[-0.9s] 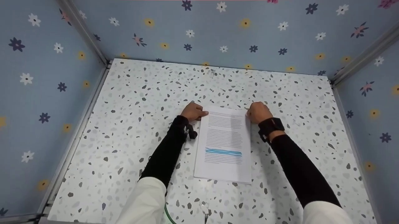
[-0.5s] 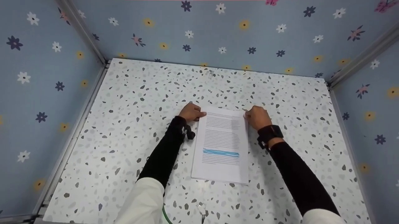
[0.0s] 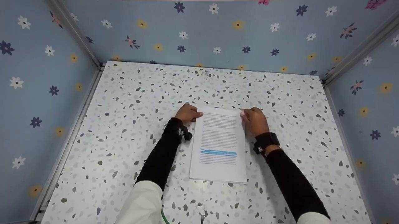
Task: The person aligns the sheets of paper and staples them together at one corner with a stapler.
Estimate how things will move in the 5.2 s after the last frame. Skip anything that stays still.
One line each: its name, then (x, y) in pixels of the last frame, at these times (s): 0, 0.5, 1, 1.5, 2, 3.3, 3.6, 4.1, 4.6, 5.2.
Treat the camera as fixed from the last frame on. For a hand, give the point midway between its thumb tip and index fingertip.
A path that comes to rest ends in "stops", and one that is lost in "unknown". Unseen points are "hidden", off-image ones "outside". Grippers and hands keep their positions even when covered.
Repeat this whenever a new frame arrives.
small pink stapler: (243, 114) (243, 113) (268, 112) (269, 119) (270, 119) (273, 124) stops
right hand: (238, 109) (240, 109) (263, 108) (266, 117) (265, 115) (236, 122) (236, 117) (237, 119) (235, 121) unknown

